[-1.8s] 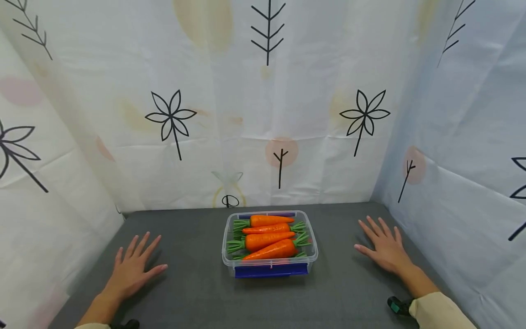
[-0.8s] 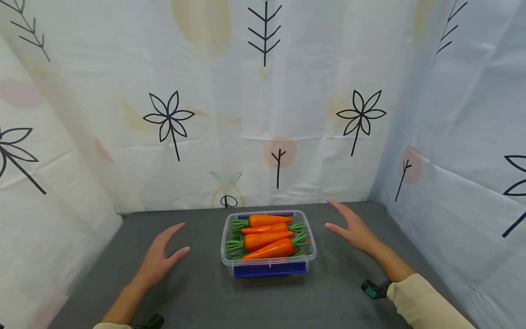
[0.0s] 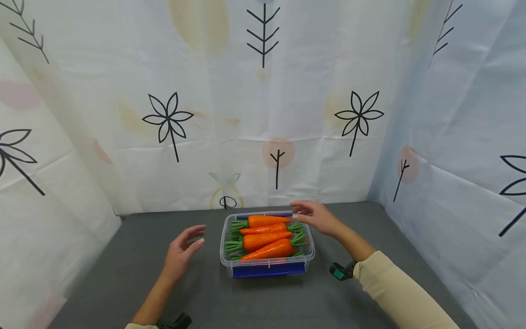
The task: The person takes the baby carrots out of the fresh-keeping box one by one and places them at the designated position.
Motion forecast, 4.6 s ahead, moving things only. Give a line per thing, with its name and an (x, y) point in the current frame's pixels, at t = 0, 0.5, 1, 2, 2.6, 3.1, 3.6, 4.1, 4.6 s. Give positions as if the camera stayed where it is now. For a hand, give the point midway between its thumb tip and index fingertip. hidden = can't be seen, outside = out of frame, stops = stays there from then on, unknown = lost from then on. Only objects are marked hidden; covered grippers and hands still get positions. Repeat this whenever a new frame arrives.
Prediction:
orange carrot with green top: (262, 241) (262, 241) (262, 241) (262, 239) (269, 229) (288, 215) (309, 211) (318, 218) (319, 219)
left hand: (200, 235) (212, 238) (222, 245) stops
right hand: (291, 213) (273, 220) (271, 227) (261, 238) (272, 228) (292, 218) (314, 215) (324, 222) (324, 222)

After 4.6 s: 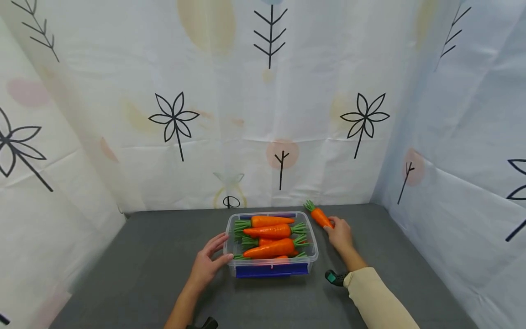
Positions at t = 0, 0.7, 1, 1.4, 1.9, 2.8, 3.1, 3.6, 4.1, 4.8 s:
orange carrot with green top: (272, 232) (272, 232) (272, 232) (272, 232) (272, 232) (272, 232) (272, 232) (272, 232) (272, 235) (267, 222)
right hand: (327, 224) (324, 224) (325, 223) (324, 225) (325, 217) (292, 202) (281, 213) (277, 229) (277, 233) (272, 221)

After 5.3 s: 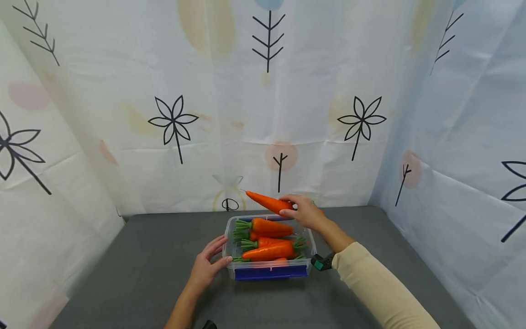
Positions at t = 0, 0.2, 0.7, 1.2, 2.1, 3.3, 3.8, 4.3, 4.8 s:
orange carrot with green top: (274, 204) (279, 196) (302, 191) (322, 198) (337, 221) (336, 226) stops
right hand: (278, 207) (284, 201) (306, 196) (327, 203) (341, 226) (339, 219) (323, 204) (304, 199) (288, 205)

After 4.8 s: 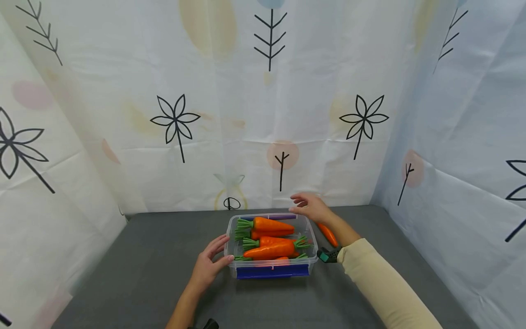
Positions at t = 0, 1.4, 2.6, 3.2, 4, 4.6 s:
orange carrot with green top: (271, 226) (271, 230) (273, 217) (291, 203) (332, 204) (347, 214)
right hand: (290, 205) (264, 232) (269, 218) (288, 203) (332, 204) (349, 215)

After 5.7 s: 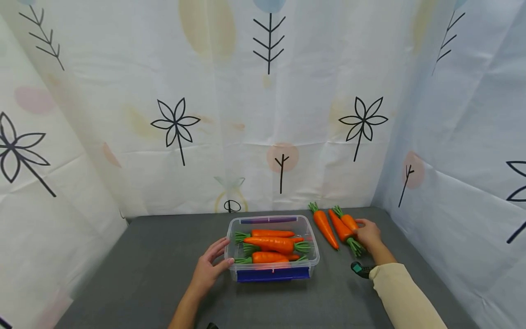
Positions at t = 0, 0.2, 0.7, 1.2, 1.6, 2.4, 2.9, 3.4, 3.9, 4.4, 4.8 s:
orange carrot with green top: (275, 244) (275, 244) (275, 244) (275, 244) (275, 244) (275, 244) (275, 244) (274, 244) (273, 238) (272, 220) (278, 203)
right hand: (356, 228) (357, 226) (350, 215) (331, 207) (313, 205) (278, 226) (269, 241) (272, 245) (271, 238) (271, 221) (278, 204)

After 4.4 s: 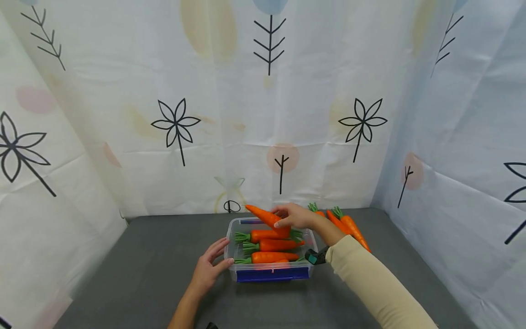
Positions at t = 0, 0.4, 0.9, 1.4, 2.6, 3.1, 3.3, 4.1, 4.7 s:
orange carrot with green top: (272, 220) (278, 204) (304, 193) (332, 196) (365, 223) (365, 229) stops
right hand: (270, 221) (277, 205) (303, 194) (332, 197) (369, 224) (368, 230) (368, 229) (367, 227) (357, 214)

